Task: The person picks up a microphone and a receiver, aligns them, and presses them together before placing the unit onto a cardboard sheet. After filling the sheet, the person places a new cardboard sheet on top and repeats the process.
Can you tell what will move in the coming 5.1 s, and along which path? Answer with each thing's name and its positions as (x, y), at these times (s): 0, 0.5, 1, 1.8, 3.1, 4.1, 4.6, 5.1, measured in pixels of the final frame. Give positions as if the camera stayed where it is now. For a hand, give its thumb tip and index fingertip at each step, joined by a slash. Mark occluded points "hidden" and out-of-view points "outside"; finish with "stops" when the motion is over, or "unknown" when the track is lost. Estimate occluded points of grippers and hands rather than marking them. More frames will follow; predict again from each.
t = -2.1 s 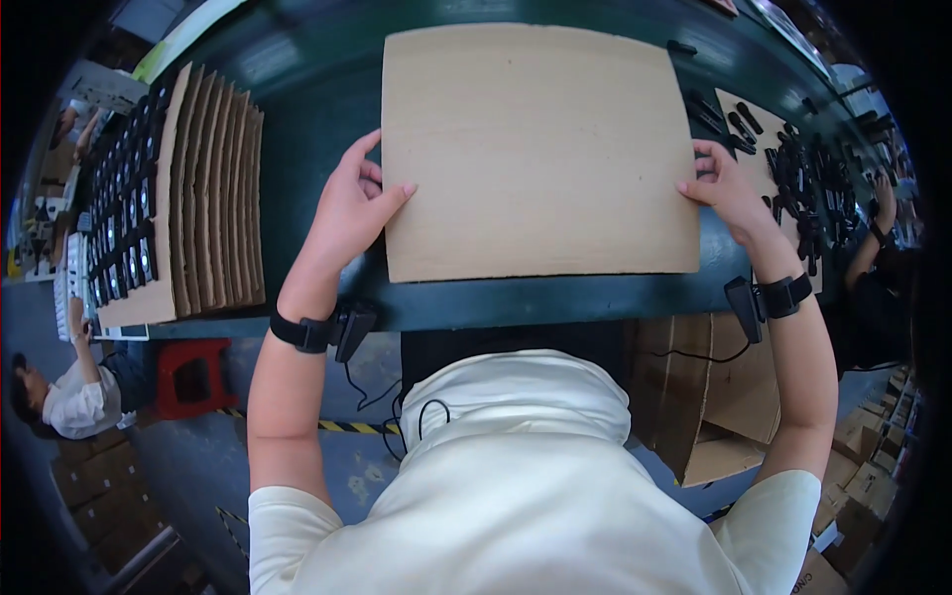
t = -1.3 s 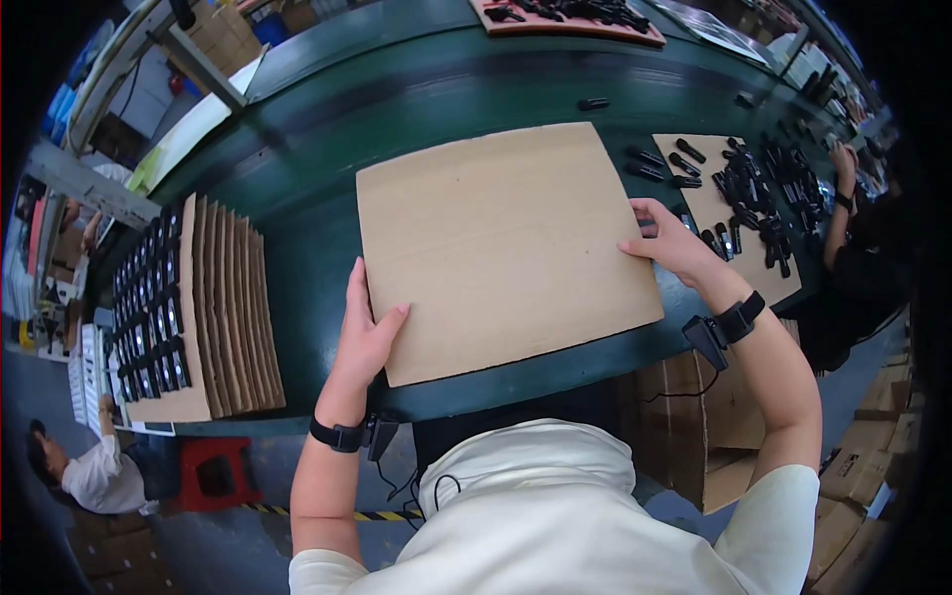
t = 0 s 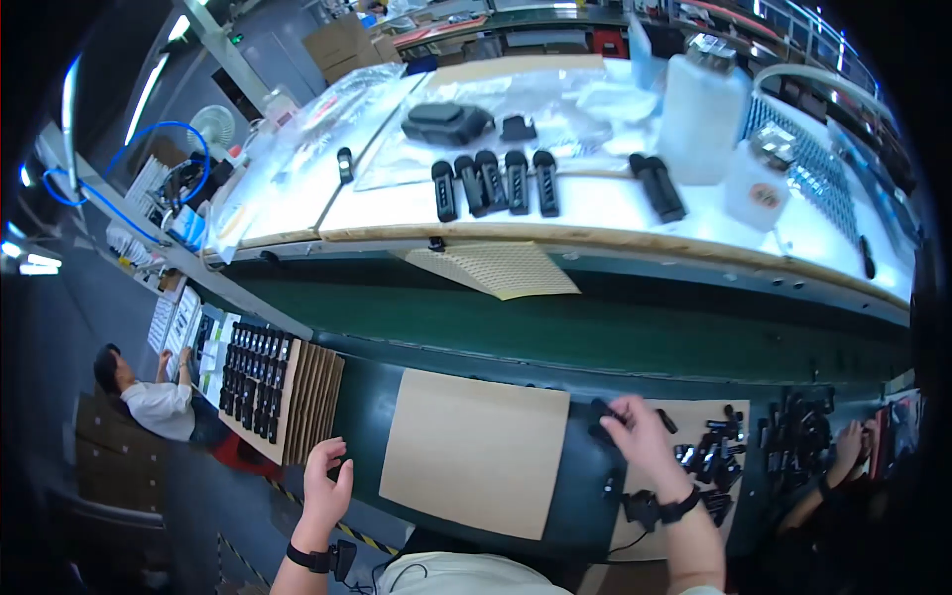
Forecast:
black clip-on microphone: (607, 415) (616, 542) (403, 523) (281, 489) (277, 509) (362, 422) (405, 385) (417, 383)
left hand: (349, 463)/(342, 444) (435, 503)/(436, 489) (315, 466)/(314, 455) (310, 492)/(320, 474) (335, 517)/(332, 503) (376, 431)/(370, 415) (419, 388)/(418, 377) (431, 382)/(430, 372)
right hand: (606, 423)/(613, 412) (605, 541)/(614, 525) (441, 526)/(442, 512) (329, 505)/(325, 487) (320, 523)/(315, 511) (481, 477)/(485, 430) stops

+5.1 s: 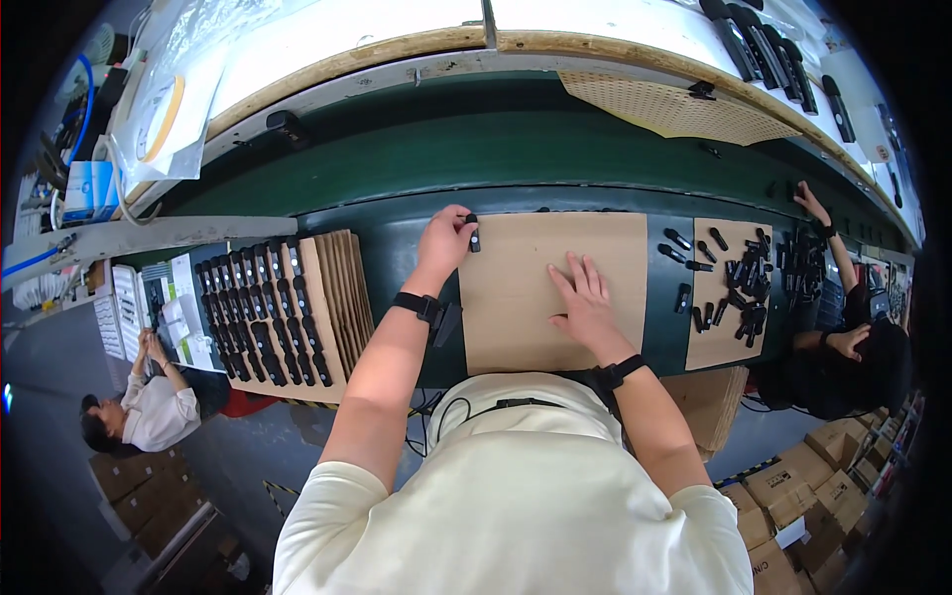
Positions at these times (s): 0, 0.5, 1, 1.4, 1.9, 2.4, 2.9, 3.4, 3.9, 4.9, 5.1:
black clip-on microphone: (710, 149) (710, 149) (710, 149) (704, 182) (689, 244) (653, 340) (506, 489) (441, 520) (434, 517) (460, 529) (467, 526)
left hand: (473, 226)/(466, 215) (464, 235)/(457, 221) (488, 281)/(484, 262) (469, 294)/(464, 280) (472, 308)/(469, 296) (567, 336)/(577, 310) (502, 428)/(506, 409) (474, 447)/(471, 430) (473, 453)/(469, 433) (480, 455)/(485, 457) (484, 457)/(488, 460)
right hand: (556, 321)/(553, 268) (557, 320)/(554, 267) (619, 276)/(631, 236) (684, 177)/(692, 156) (665, 158)/(671, 151) (629, 335)/(647, 314) (544, 433)/(553, 405) (502, 462)/(512, 441) (498, 460)/(504, 447) (523, 466)/(524, 463) (534, 459)/(529, 466)

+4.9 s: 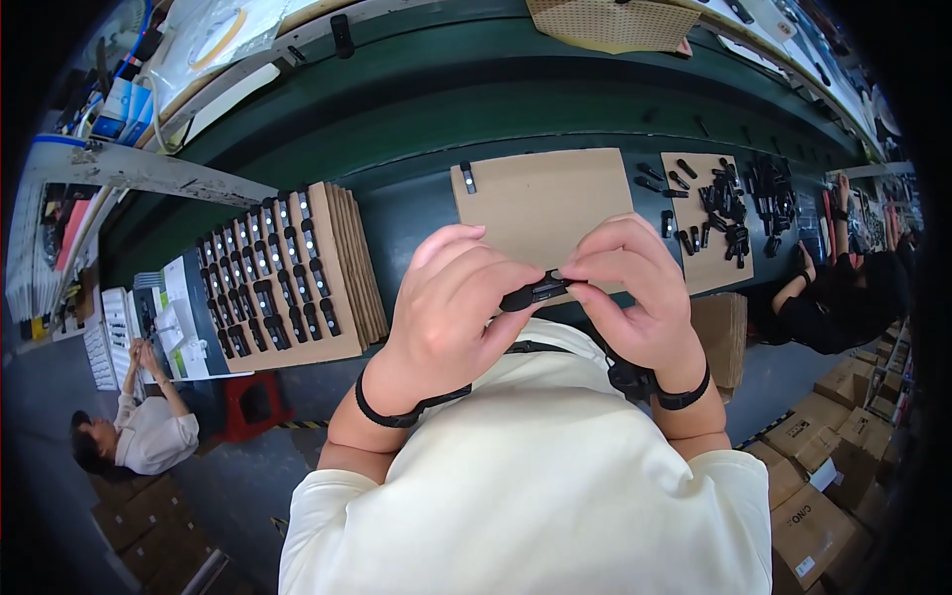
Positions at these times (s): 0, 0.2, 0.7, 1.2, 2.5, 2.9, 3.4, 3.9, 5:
black clip-on microphone: (535, 290) (540, 296) (512, 269) (465, 256) (485, 172) stops
black clip-on microphone: (649, 115) (649, 115) (649, 115) (649, 115) (649, 115) (649, 115) (560, 64) (561, 33) (550, 276)
left hand: (522, 299)/(531, 274) (526, 305)/(535, 280) (505, 283)/(513, 260) (483, 277)/(476, 253) (463, 240)/(452, 225) (467, 241)/(455, 227) (438, 246)/(427, 232) (430, 235)/(422, 218) (531, 292)/(532, 257)
right hand: (571, 292)/(573, 268) (579, 288)/(578, 277) (559, 249)/(556, 240) (519, 76)/(513, 64) (488, 191)/(500, 194) (493, 189)/(505, 188) (567, 131)/(566, 122) (559, 125)/(559, 115) (560, 288)/(562, 253)

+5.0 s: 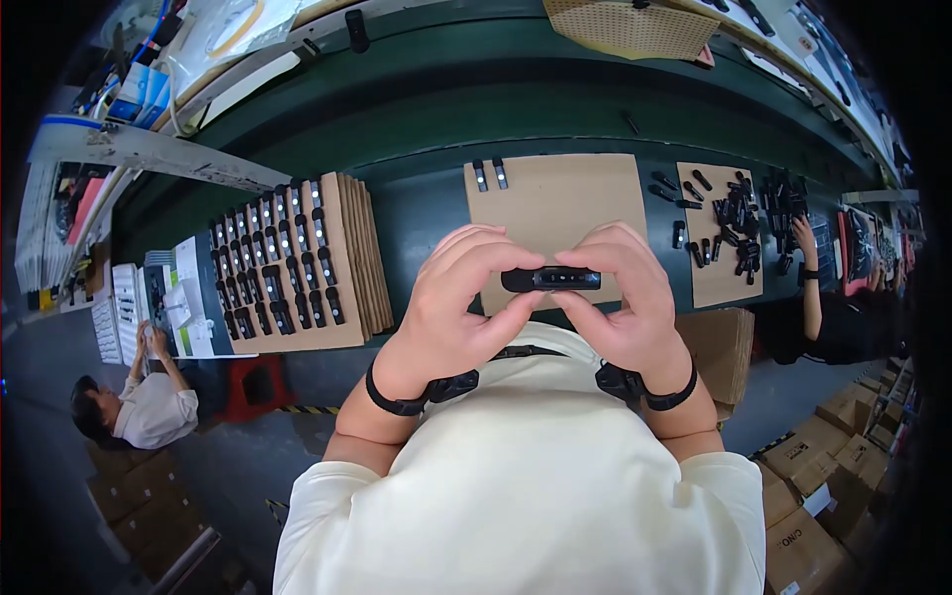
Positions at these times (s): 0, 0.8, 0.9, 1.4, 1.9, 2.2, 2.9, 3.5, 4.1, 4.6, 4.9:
black clip-on microphone: (550, 280) (539, 302) (539, 300) (524, 290) (532, 278) (503, 248) (523, 182) (520, 173) stops
black clip-on microphone: (629, 122) (629, 122) (629, 122) (629, 122) (629, 122) (629, 122) (629, 122) (629, 122) (522, 118) (522, 147) (533, 211)
left hand: (530, 295)/(531, 260) (536, 308)/(529, 272) (533, 312)/(520, 274) (523, 297)/(516, 262) (527, 290)/(529, 255) (513, 264)/(506, 214) (487, 225)/(478, 206) (466, 233)/(459, 225) (447, 241)/(442, 234) (472, 208)/(463, 185) (512, 246)/(509, 204)
right hand: (559, 293)/(561, 258) (558, 300)/(563, 277) (559, 300)/(564, 278) (557, 298)/(564, 268) (546, 297)/(553, 266) (541, 285)/(543, 247) (529, 188)/(527, 175) (523, 172)/(523, 165) (533, 144)/(528, 134) (546, 172)/(536, 158) (556, 245)/(544, 219)

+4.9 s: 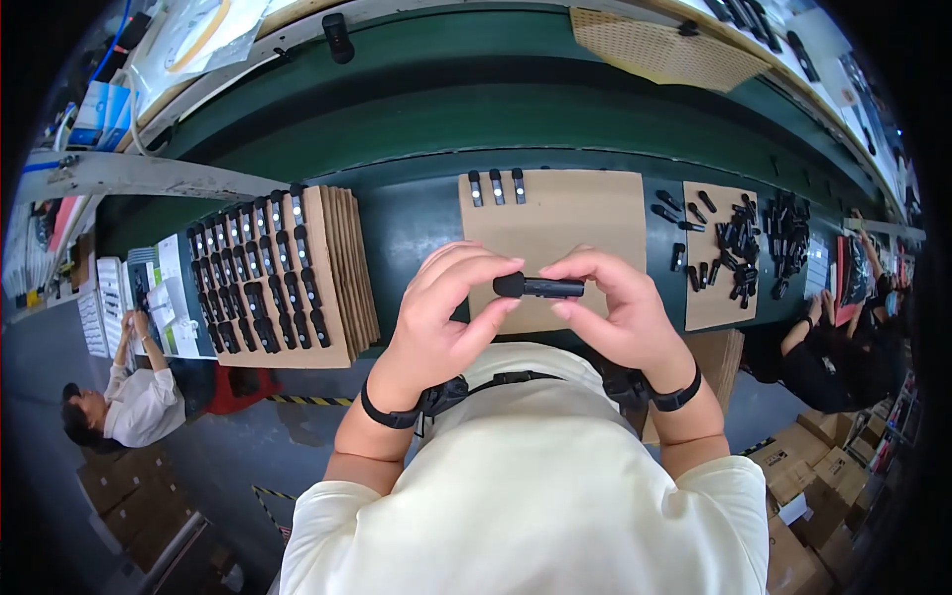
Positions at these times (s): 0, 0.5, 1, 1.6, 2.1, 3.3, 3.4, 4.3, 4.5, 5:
black clip-on microphone: (538, 287) (553, 546) (540, 566) (526, 511) (532, 466) (548, 195) (546, 194) (538, 185) stops
black clip-on microphone: (665, 214) (665, 214) (665, 214) (665, 214) (665, 214) (665, 214) (665, 214) (669, 218) (670, 219) (634, 216)
left hand: (510, 303)/(511, 260) (519, 385)/(526, 354) (521, 399)/(533, 380) (527, 389)/(532, 371) (526, 367)/(536, 348) (483, 246)/(472, 227) (479, 247)/(468, 227) (438, 242)/(431, 231) (423, 240)/(419, 230) (474, 237)/(473, 219)
right hand: (557, 303)/(547, 276) (555, 381)/(563, 366) (558, 398)/(566, 386) (552, 385)/(561, 371) (542, 387)/(550, 377) (548, 194)/(548, 178) (547, 192)/(548, 176) (637, 197)/(638, 191) (666, 222)/(669, 216) (637, 232)/(638, 221)

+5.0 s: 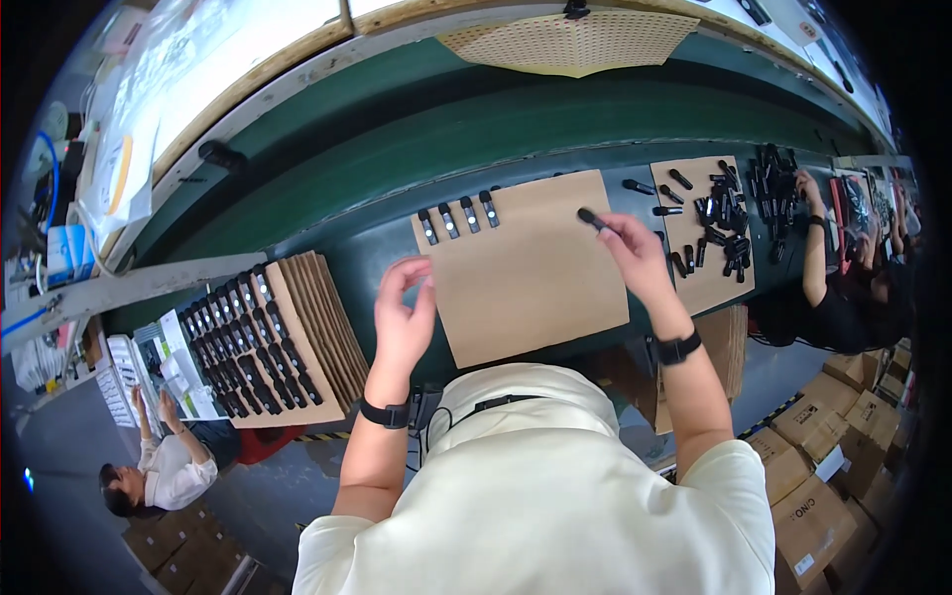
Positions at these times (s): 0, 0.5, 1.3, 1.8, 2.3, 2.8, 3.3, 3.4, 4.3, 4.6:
black clip-on microphone: (595, 222) (498, 420) (463, 464) (459, 457) (475, 453) (478, 413) (502, 263) (517, 218) (512, 203) (512, 203)
left hand: (429, 281)/(424, 263) (497, 408)/(491, 374) (463, 433)/(464, 419) (466, 432)/(461, 419) (479, 420)/(474, 409) (461, 393)/(467, 382) (436, 318)/(428, 296) (419, 302)/(411, 283) (393, 290)/(390, 276) (396, 294)/(393, 280)
right hand: (604, 236)/(604, 224) (506, 404)/(508, 380) (493, 428)/(487, 427) (491, 422)/(484, 425) (495, 436)/(490, 439) (499, 392)/(490, 361) (507, 267)/(510, 252) (516, 225)/(525, 214) (578, 187)/(587, 176) (644, 197)/(651, 184)

